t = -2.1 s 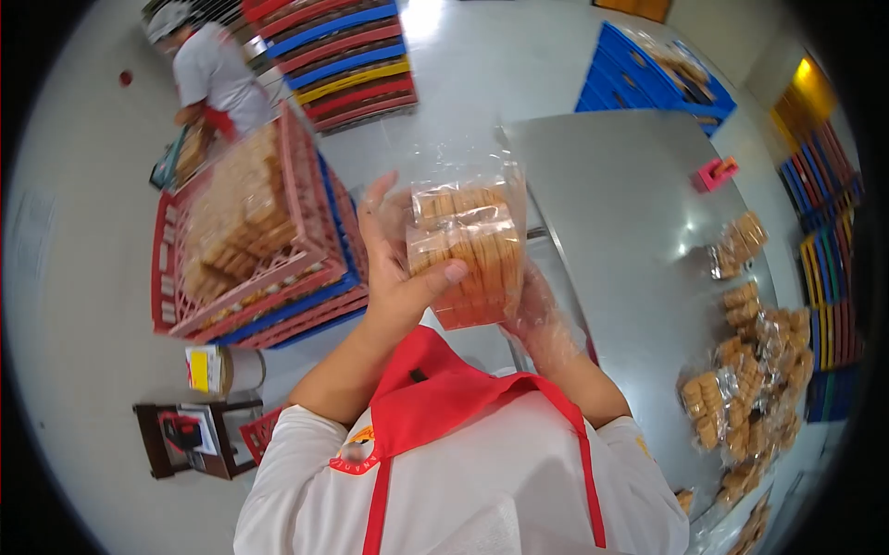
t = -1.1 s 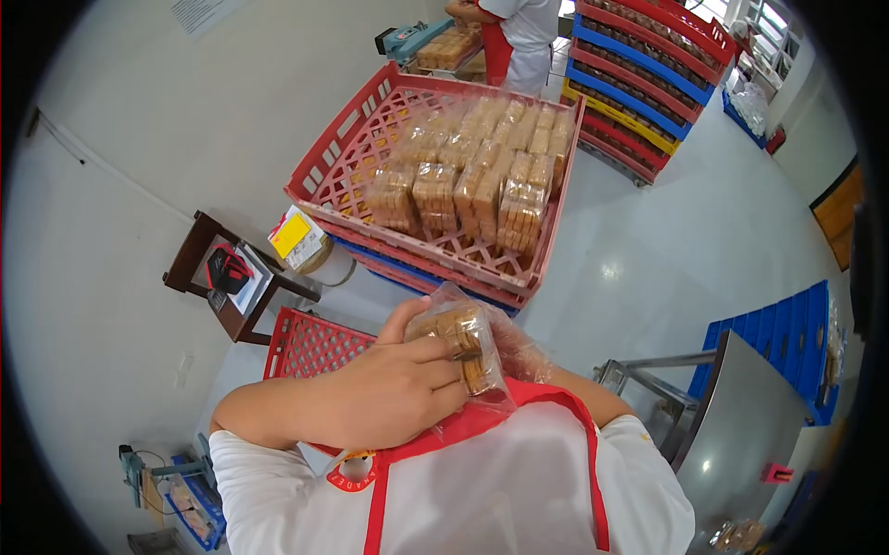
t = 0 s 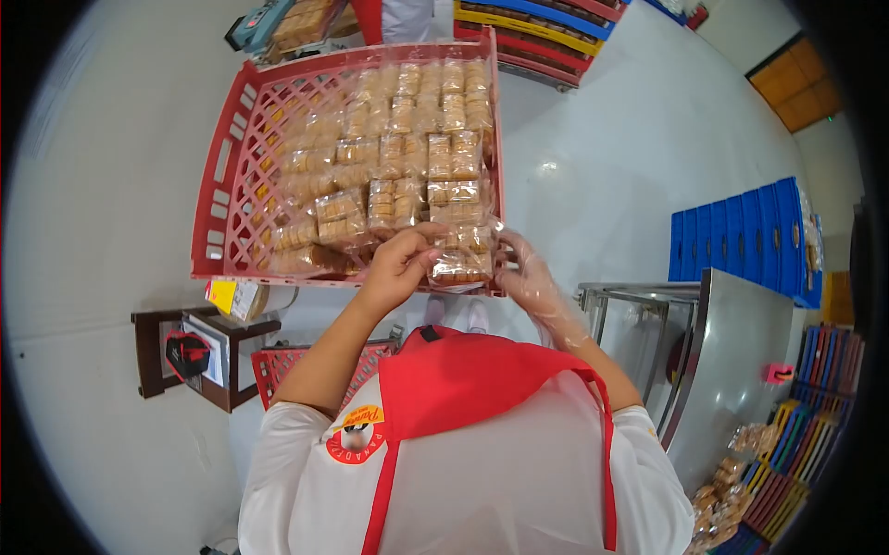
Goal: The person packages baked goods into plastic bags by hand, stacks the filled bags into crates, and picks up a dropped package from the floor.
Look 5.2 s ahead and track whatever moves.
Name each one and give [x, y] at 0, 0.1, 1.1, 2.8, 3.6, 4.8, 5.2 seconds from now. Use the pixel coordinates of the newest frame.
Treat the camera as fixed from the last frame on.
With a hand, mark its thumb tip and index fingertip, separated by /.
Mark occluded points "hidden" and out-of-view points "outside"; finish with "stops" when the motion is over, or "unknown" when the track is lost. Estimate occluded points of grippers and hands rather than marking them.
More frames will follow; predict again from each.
left hand: [438, 257]/[426, 258] [425, 246]/[416, 237] [455, 295]/[463, 277] outside outside outside outside
right hand: [490, 267]/[487, 231] [476, 278]/[481, 230] [525, 318]/[537, 298] outside outside outside outside

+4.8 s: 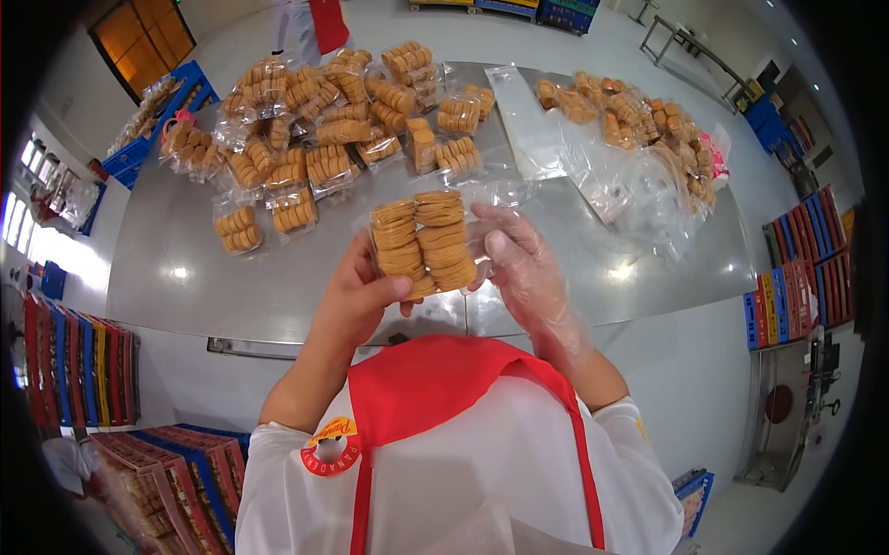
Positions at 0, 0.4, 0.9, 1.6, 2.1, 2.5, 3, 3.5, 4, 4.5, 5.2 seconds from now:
small wrapped biscuit pack: [422, 244] [459, 269] [432, 311] [432, 305] [428, 288] [423, 273] [428, 304] [423, 308] [431, 312] [434, 313] [468, 245]
left hand: [407, 290]/[403, 226] [421, 322]/[420, 216] [426, 277]/[424, 280] [420, 281]/[411, 284] [413, 271]/[417, 269] [419, 270]/[421, 269] [416, 280]/[414, 277] [419, 283]/[423, 290] [411, 291]/[404, 270] [418, 295]/[420, 294] [439, 228]/[466, 251]
right hand: [488, 236]/[475, 210] [532, 224]/[512, 222] [437, 275]/[434, 279] [448, 275]/[443, 279] [452, 275]/[453, 277] [452, 274]/[448, 272] [452, 276]/[455, 279] [441, 282]/[437, 282] [439, 278]/[435, 280] [442, 293]/[436, 292] [500, 239]/[472, 202]

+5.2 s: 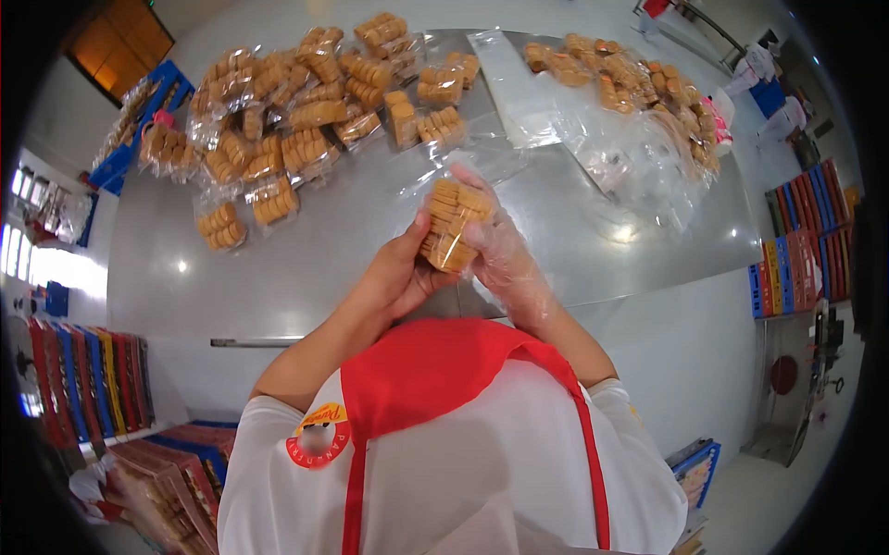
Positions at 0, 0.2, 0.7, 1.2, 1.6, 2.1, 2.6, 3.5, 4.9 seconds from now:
small wrapped biscuit pack: [454, 225] [522, 233] [605, 273] [677, 250] [605, 237] [583, 123] [407, 156] hidden [383, 206]
long clear plastic bag: [458, 166] [458, 166] [486, 179] [541, 174] [573, 141] [585, 200] [464, 180] [406, 227] [410, 237]
left hand: [417, 212]/[450, 233] [407, 208]/[411, 196] [464, 192]/[478, 186] [552, 199]/[599, 176] [580, 227]/[647, 189] [577, 369]/[625, 340] [360, 115]/[412, 94] [409, 266]/[413, 272] [423, 101]/[408, 81]
right hand: [482, 224]/[451, 181] [576, 231]/[526, 171] [644, 296]/[619, 224] [683, 323]/[741, 210] [594, 256]/[623, 185] [587, 144]/[601, 120] [401, 182]/[398, 106] [359, 210]/[344, 190] [560, 243]/[553, 236]

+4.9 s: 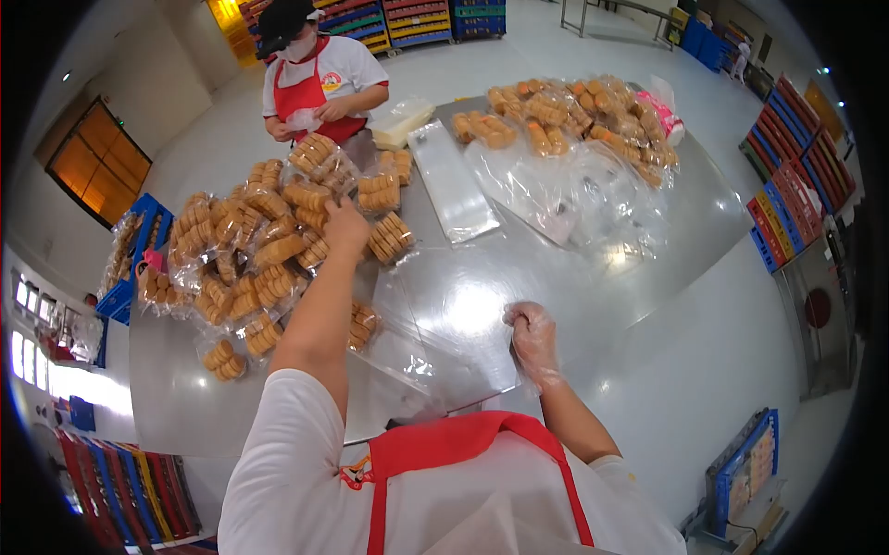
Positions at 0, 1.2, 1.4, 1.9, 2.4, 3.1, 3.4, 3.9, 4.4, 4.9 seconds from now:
small wrapped biscuit pack: [353, 236] [370, 424] [372, 415] [398, 419] [405, 434] [407, 438] [410, 435] [407, 435] [397, 418] [407, 413]
left hand: [362, 217]/[346, 200] [336, 409]/[335, 408] [348, 411]/[349, 404] [370, 406]/[368, 402] [380, 408]/[384, 410] [381, 413]/[385, 417] [378, 404]/[383, 409] [375, 412]/[385, 408] [397, 437]/[378, 405] [393, 415]/[385, 387]
right hand: [520, 316]/[511, 312] [376, 403]/[371, 400] [380, 405]/[380, 403] [402, 395]/[396, 392] [395, 406]/[392, 408] [392, 410]/[392, 414] [404, 398]/[399, 402] [407, 402]/[402, 407] [402, 399]/[397, 400] [418, 396]/[407, 385]

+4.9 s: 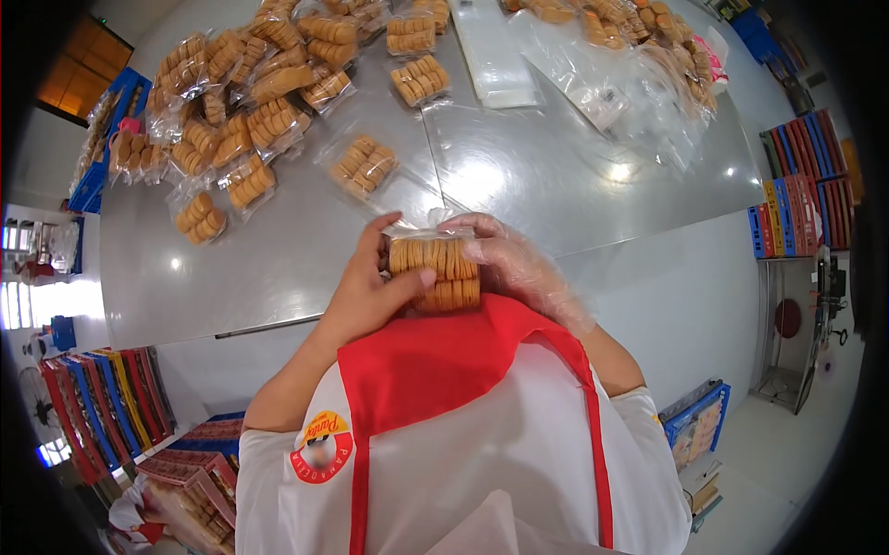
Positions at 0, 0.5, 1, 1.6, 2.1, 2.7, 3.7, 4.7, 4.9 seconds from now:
small wrapped biscuit pack: [363, 165] [363, 165] [363, 165] [363, 165] [363, 165] hidden [375, 193] [351, 160] [351, 160]
long clear plastic bag: [396, 189] [396, 189] [396, 189] [396, 189] [409, 194] [434, 161] [422, 217] [376, 196] [376, 196]
small wrapped biscuit pack: [435, 271] [437, 282] [434, 295] [437, 276] [586, 241] [512, 190] [407, 203] [366, 169] [366, 169]
left hand: [424, 269]/[409, 236] [403, 260]/[417, 244] [401, 294]/[416, 275] [440, 237]/[445, 233] [482, 237]/[481, 225] [459, 184]/[493, 139] [510, 262]/[507, 208] [342, 253]/[345, 244] [344, 250]/[348, 243]
right hand: [465, 244]/[442, 234] [447, 252]/[429, 247] [455, 270]/[434, 264] [442, 290]/[434, 206] [624, 261]/[597, 206] [528, 220]/[530, 156] [435, 212]/[429, 203] [463, 141]/[470, 118] [403, 103]/[417, 59]

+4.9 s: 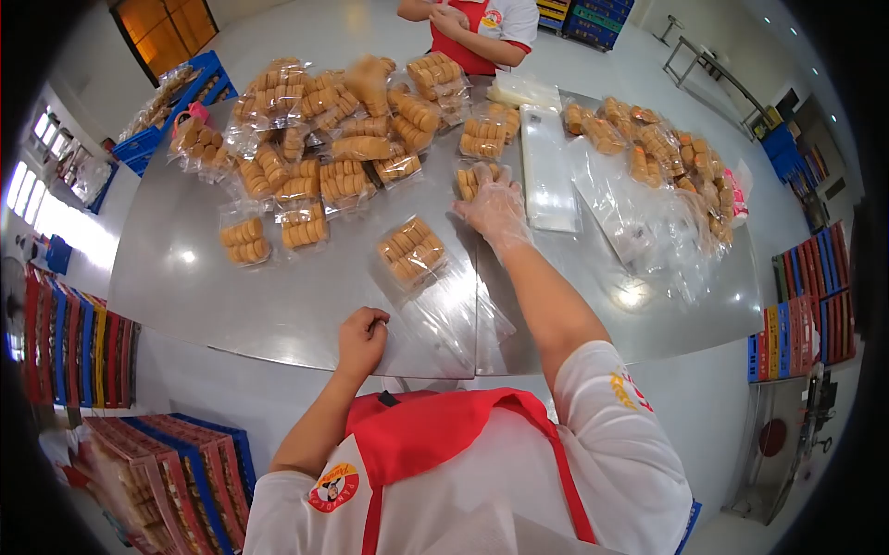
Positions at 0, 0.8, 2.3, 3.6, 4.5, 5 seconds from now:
small wrapped biscuit pack: [478, 180] [435, 338] [431, 390] [509, 317] [558, 338] [528, 315]
left hand: [379, 323]/[385, 317] [430, 343]/[413, 297] [416, 354]/[418, 356] [480, 308]/[492, 322] [483, 337]/[499, 302] [495, 340]/[504, 306]
right hand: [466, 207]/[488, 169] [453, 316]/[444, 298] [440, 352]/[440, 360] [536, 327]/[527, 276] [577, 363]/[587, 306] [500, 341]/[523, 282]

